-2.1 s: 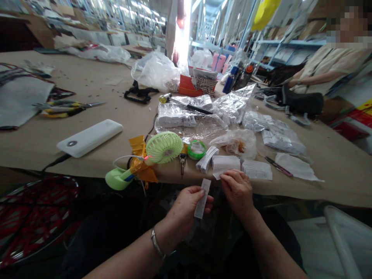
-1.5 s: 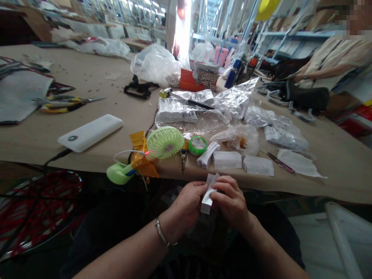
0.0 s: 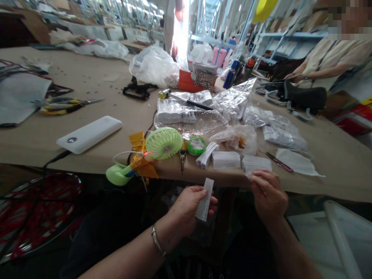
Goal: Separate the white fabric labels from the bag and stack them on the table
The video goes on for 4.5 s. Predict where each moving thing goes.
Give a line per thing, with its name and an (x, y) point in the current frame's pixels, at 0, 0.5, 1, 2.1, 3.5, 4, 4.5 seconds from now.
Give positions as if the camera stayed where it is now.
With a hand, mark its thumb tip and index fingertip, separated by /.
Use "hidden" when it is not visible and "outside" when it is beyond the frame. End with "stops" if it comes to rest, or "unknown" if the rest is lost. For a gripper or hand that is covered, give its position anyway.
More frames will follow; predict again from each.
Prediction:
long white fabric label: (205, 199) (202, 201) (202, 201) (202, 222) (189, 210) (179, 203) (180, 188)
white fabric label: (251, 174) (198, 205) hidden hidden hidden hidden hidden
left hand: (210, 190)/(212, 194) (208, 189)/(209, 189) (207, 191)/(211, 194) (211, 212)/(215, 221) (198, 199)/(200, 206) (183, 189)/(187, 191) (179, 181)/(184, 185)
right hand: (250, 184)/(245, 179) (206, 202)/(199, 203) (212, 190)/(212, 186) (208, 216)/(204, 209) (197, 192)/(199, 196) (186, 187)/(187, 190) (184, 180)/(184, 184)

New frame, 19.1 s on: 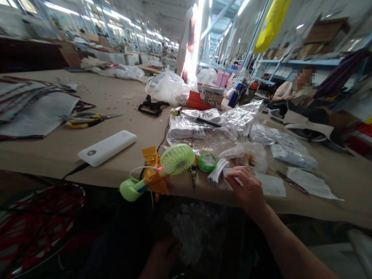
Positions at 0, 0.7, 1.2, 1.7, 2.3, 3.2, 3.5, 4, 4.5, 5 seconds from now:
long white fabric label: hidden (220, 178) (219, 199) (211, 226) (219, 229) (217, 233) (217, 236) (222, 239) (215, 236) (213, 237)
white fabric label: hidden hidden hidden hidden hidden hidden (263, 190) (240, 226) (213, 245) hidden
left hand: (181, 243)/(181, 256) (182, 246)/(183, 256) (212, 215)/(217, 219) (216, 212)/(218, 210) (222, 214)/(226, 214) (221, 218)/(223, 220) (221, 221)/(223, 222) (226, 223)/(232, 224) (218, 222)/(223, 223) (219, 220)/(222, 221)
right hand: (228, 178)/(227, 179) (222, 192)/(218, 187) (228, 214)/(222, 214) (237, 202)/(236, 185) (243, 210)/(237, 209) (260, 207)/(263, 190) (269, 204)/(266, 194) (247, 231)/(242, 231) (221, 243)/(214, 244) (226, 240)/(221, 224)

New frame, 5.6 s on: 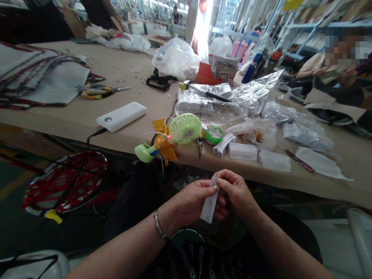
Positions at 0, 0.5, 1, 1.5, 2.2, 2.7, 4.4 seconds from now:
long white fabric label: (210, 201) (210, 204) (206, 199) (202, 197) (197, 175) (199, 169) hidden
left hand: (220, 188)/(223, 193) (220, 195)/(223, 203) (218, 189)/(217, 195) (214, 187)/(213, 193) (204, 176)/(205, 185) (197, 164)/(199, 170) (193, 179)/(196, 180)
right hand: (217, 180)/(217, 182) (216, 195)/(209, 189) (214, 190)/(211, 175) (211, 188)/(206, 175) (202, 170)/(203, 174) (202, 165)/(202, 168) (221, 163)/(222, 150)

